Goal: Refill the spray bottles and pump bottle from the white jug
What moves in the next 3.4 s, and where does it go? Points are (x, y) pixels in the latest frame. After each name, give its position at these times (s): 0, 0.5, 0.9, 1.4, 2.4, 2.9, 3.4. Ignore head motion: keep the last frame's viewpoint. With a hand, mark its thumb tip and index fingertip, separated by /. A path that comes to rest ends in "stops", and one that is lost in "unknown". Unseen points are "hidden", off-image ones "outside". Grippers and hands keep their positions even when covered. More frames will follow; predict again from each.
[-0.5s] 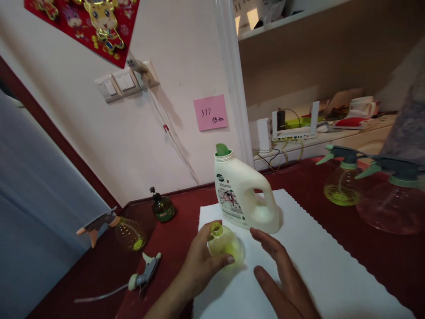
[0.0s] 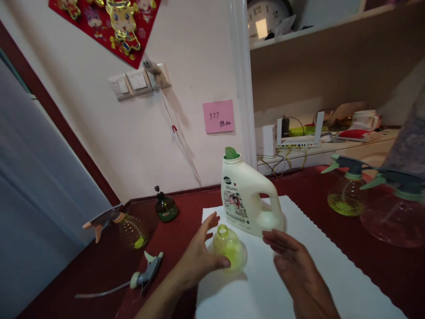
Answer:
white jug with green spout: (249, 197) (249, 197) (245, 202) (244, 204) (301, 235) hidden hidden
left hand: (232, 262)/(216, 213) (166, 174)/(176, 184) (147, 178)/(153, 196) (165, 180)/(170, 182) (225, 247)/(228, 219) (227, 251)/(229, 226) (229, 246)/(228, 227)
right hand: (280, 251)/(274, 233) (304, 200)/(298, 190) (259, 193)/(263, 195) (254, 189)/(262, 194) (308, 222)/(315, 210) unknown

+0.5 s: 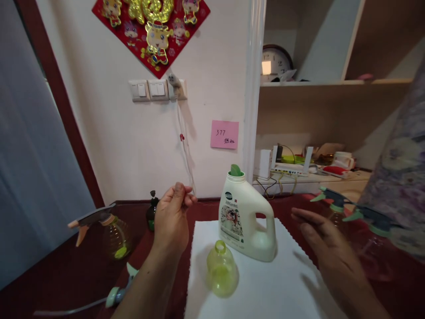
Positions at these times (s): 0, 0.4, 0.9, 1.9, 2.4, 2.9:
white jug with green spout: (246, 218) (244, 219) (244, 222) (301, 257) hidden hidden
left hand: (184, 181)/(187, 192) (161, 182)/(163, 201) (178, 186)/(180, 190) (225, 264)/(227, 235) (226, 269)/(227, 242) (229, 264)/(226, 243)
right hand: (303, 224)/(296, 214) (259, 212)/(260, 215) (255, 207)/(260, 214) (306, 245)/(311, 235) unknown

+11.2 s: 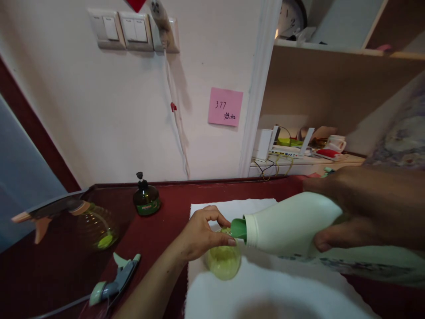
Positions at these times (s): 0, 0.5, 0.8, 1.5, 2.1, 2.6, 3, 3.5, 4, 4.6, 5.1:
white jug with green spout: (314, 235) (315, 236) (315, 236) (314, 236) (314, 235) (314, 235) (314, 235) (314, 235) (314, 236) (314, 238) (320, 257)

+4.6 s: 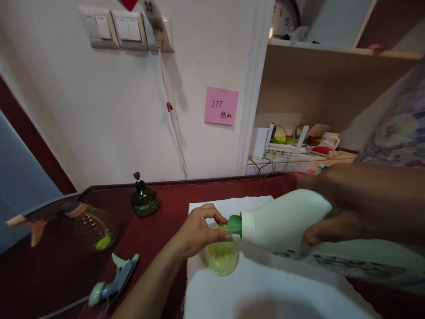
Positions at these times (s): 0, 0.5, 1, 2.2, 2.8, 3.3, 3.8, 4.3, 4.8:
white jug with green spout: (305, 231) (312, 250) (322, 217) (273, 202) stops
grey and pale green trigger spray head with tube: (118, 278) (118, 278) (118, 278) (118, 278) (118, 278) (118, 278) (115, 286) (125, 253) (190, 148)
left hand: (235, 239)/(227, 228) (233, 238)/(225, 226) (231, 234)/(224, 226) (227, 226)/(226, 218) (201, 186)/(194, 182) (116, 254)/(101, 277) (94, 311)/(120, 283) (111, 274)/(121, 240) (194, 165)/(171, 154)
right hand: (307, 239)/(308, 214) (310, 248)/(320, 230) (313, 201)/(317, 193) (316, 203)/(322, 195) (241, 300)/(251, 298) (245, 300)/(251, 313) (244, 298)/(249, 310) (244, 297)/(247, 307) (244, 298)/(245, 303)

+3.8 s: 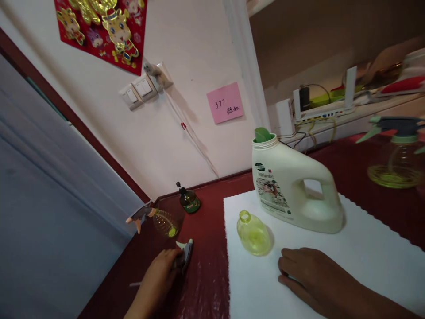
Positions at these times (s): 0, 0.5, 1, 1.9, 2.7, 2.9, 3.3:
grey and pale green trigger spray head with tube: (184, 255) (178, 233) (184, 163) (215, 177) (236, 199) stops
left hand: (176, 268)/(187, 254) (173, 244)/(175, 225) (187, 174)/(176, 169) (217, 186)/(211, 180) (240, 212)/(230, 201) (240, 211)/(233, 200) (242, 213)/(236, 202)
right hand: (283, 273)/(290, 283) (283, 273)/(288, 281) (283, 273)/(285, 278) stops

